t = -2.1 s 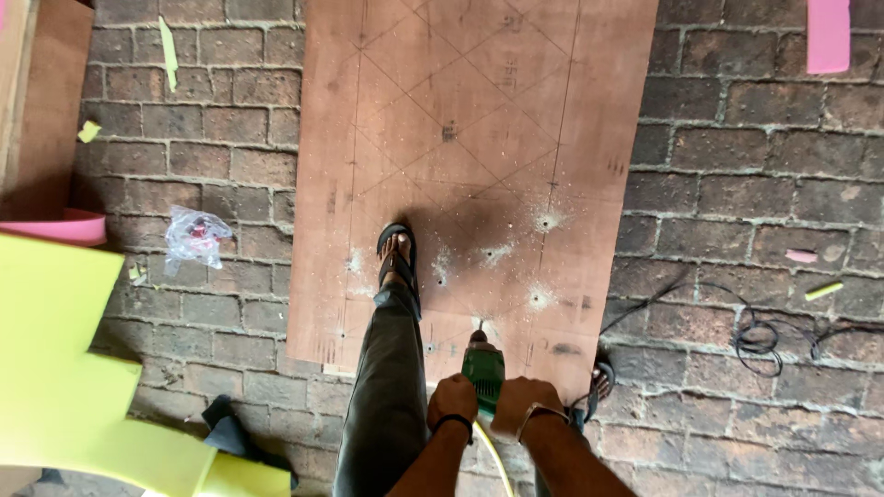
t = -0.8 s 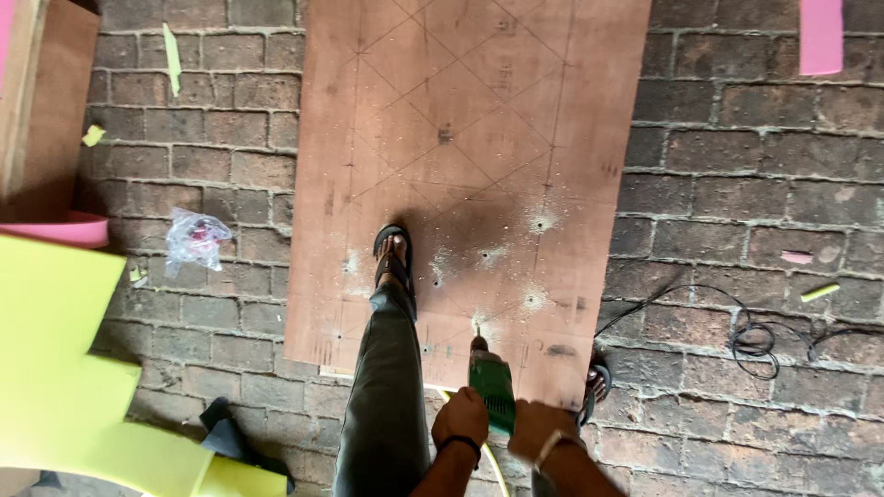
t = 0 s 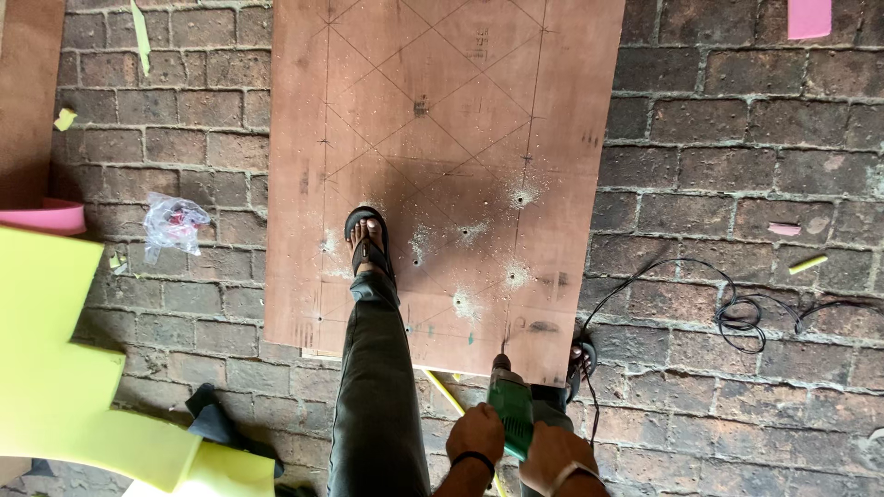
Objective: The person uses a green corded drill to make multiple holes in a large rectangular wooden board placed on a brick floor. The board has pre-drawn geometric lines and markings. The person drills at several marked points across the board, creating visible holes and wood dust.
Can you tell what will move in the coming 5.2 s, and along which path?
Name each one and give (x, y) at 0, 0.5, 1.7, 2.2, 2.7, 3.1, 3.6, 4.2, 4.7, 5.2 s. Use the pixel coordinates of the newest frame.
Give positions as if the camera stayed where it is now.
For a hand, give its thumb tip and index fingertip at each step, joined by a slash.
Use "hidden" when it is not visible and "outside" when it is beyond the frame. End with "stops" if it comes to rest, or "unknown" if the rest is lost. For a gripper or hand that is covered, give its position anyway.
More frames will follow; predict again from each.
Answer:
green corded drill: (510, 406) (503, 403) (501, 386) (365, 275) (306, 218) (301, 213) (302, 202) (304, 219) (308, 223) (314, 176)
left hand: (486, 401)/(487, 416) (482, 404)/(485, 423) (478, 388)/(481, 407) (334, 285)/(354, 300) (288, 227)/(304, 243) (286, 221)/(299, 236) (286, 226)/(304, 244) (296, 242)/(313, 261) (291, 234)/(296, 254) (289, 175)/(301, 199)
right hand: (530, 466)/(542, 445) (533, 455)/(541, 442) (526, 431)/(531, 416) (402, 313)/(408, 301) (332, 249)/(340, 239) (322, 234)/(333, 228) (315, 215)/(326, 210) (304, 223)/(321, 217) (308, 230)/(325, 225) (329, 206)/(346, 203)

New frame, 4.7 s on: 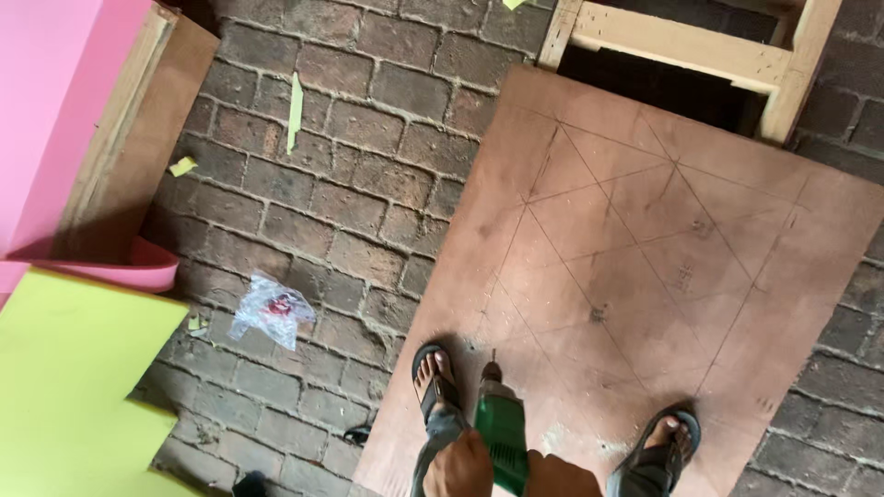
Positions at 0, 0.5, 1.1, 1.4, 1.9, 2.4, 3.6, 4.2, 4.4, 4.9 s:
green corded drill: (500, 424) (537, 396) (544, 397) (544, 398) (530, 379) (613, 481) (613, 489) (595, 483) stops
left hand: (473, 424)/(467, 441) (520, 397)/(514, 413) (526, 398)/(514, 388) (518, 407)/(510, 397) (498, 391)/(493, 395) (599, 486)/(588, 495) (600, 493)/(583, 493) (565, 481)/(553, 474) (554, 480)/(549, 476) (552, 478)/(547, 478)
right hand: (522, 463)/(529, 446) (565, 462)/(570, 445) (579, 461)/(582, 444) (581, 472)/(588, 449) (556, 444)/(562, 432) outside outside outside stops

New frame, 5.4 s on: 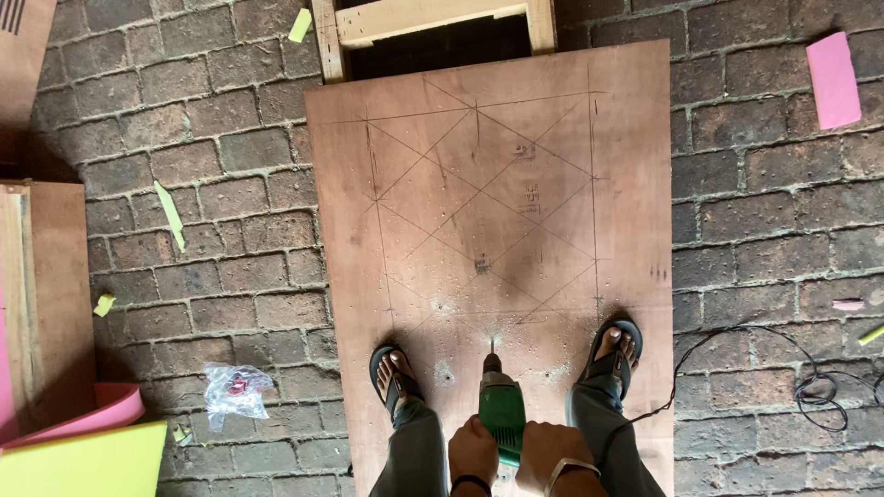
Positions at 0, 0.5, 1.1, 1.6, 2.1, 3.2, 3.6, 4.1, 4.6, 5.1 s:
green corded drill: (500, 409) (505, 401) (571, 354) (569, 351) (573, 362) (516, 314) (507, 312) (498, 317) (492, 306) (430, 304)
left hand: (478, 418)/(483, 424) (484, 412)/(481, 419) (555, 354)/(548, 355) (547, 359)/(544, 359) (547, 370)/(544, 372) (492, 319)/(495, 336) (483, 314)/(485, 321) (472, 333)/(476, 336) (468, 328)/(475, 330) (407, 330)/(411, 338)
right hand: (532, 470)/(540, 451) (530, 449)/(537, 436) (599, 415)/(602, 404) (613, 410)/(614, 395) (620, 414)/(619, 402) (550, 366)/(552, 354) (538, 362)/(544, 348) (524, 369)/(532, 355) (517, 345)/(526, 337) (456, 357)/(463, 345)

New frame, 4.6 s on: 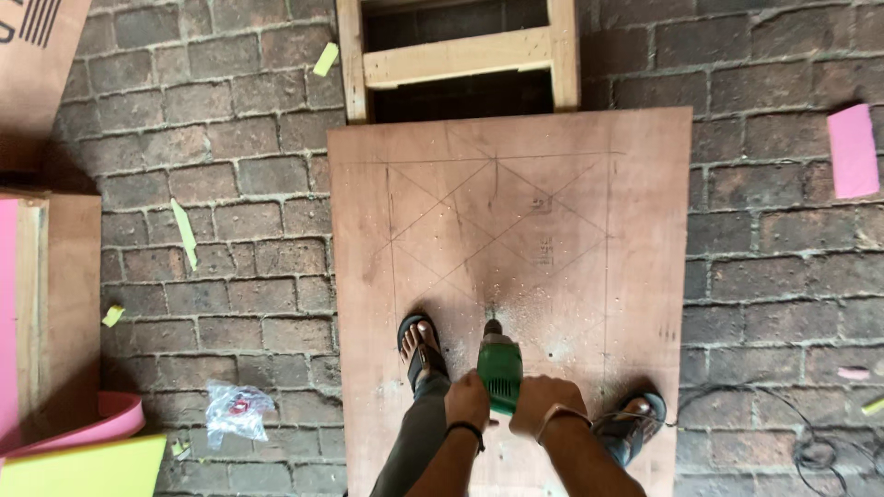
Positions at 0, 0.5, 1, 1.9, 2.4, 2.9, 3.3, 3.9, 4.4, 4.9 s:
green corded drill: (499, 367) (436, 369) (380, 364) (386, 375) (391, 366) (436, 344) (453, 339) (447, 318) (433, 319) (449, 338)
left hand: (472, 386)/(479, 385) (411, 391)/(415, 396) (355, 366)/(368, 373) (374, 389)/(375, 379) (373, 372)/(384, 377) (413, 349)/(419, 346) (427, 336)/(431, 338) (424, 321)/(429, 327) (411, 323)/(418, 328) (422, 326)/(426, 336)
right hand: (523, 420)/(532, 409) (461, 436)/(469, 420) (405, 407)/(409, 393) (409, 412)/(419, 392) (389, 407)/(411, 392) (465, 399)/(473, 385) (481, 383)/(489, 370) (466, 365)/(478, 356) (451, 359)/(465, 353) (453, 350)/(465, 344)

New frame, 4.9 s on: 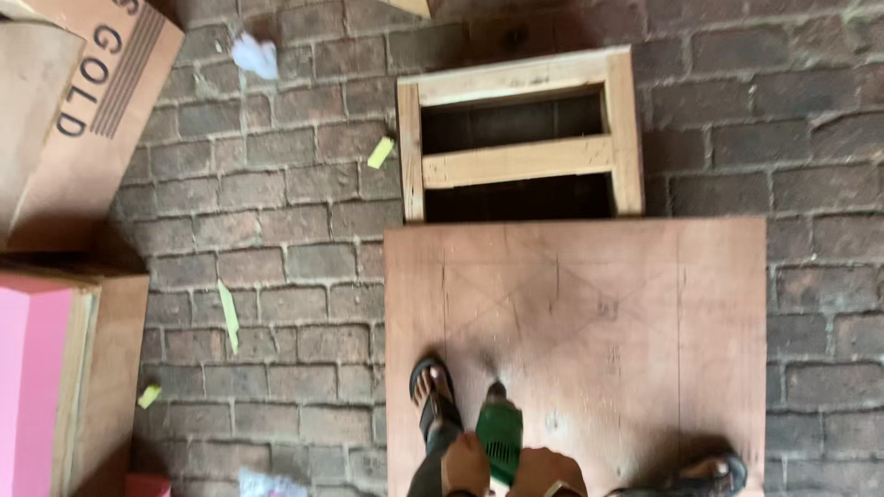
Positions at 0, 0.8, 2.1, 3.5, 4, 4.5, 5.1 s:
green corded drill: (500, 432) (448, 384) (435, 381) (509, 344) (505, 357) (498, 359) (491, 352)
left hand: (468, 412)/(470, 421) (424, 381)/(429, 387) (412, 398)/(418, 395) (482, 339)/(481, 336) (480, 361)/(478, 356) (471, 354)/(472, 352) (460, 339)/(465, 347)
right hand: (514, 457)/(522, 446) (469, 441)/(477, 424) (454, 421)/(464, 410) (527, 401)/(534, 392) (529, 417)/(537, 404) (515, 409)/(523, 398) (514, 391)/(519, 382)

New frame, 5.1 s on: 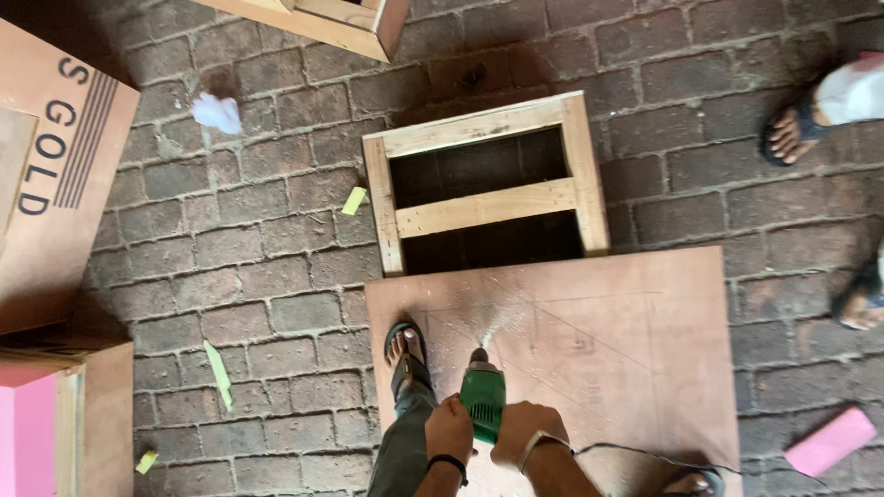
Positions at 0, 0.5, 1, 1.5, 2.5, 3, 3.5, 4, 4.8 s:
green corded drill: (482, 395) (451, 369) (450, 355) (443, 355) (440, 348) (438, 359) (509, 353) (549, 342) (552, 347)
left hand: (452, 382)/(458, 386) (422, 368)/(427, 367) (421, 359)/(425, 353) (416, 359)/(419, 354) (409, 363)/(413, 357) (410, 357)/(413, 359) (485, 349)/(485, 346) (528, 336)/(527, 333) (529, 355)/(523, 340)
right hand: (505, 439)/(511, 426) (477, 423)/(483, 410) (473, 409)/(480, 394) (467, 407)/(475, 393) (457, 397)/(469, 388) (461, 373)/(469, 367) (523, 413)/(532, 403) (562, 402)/(569, 389) (579, 413)/(582, 394)

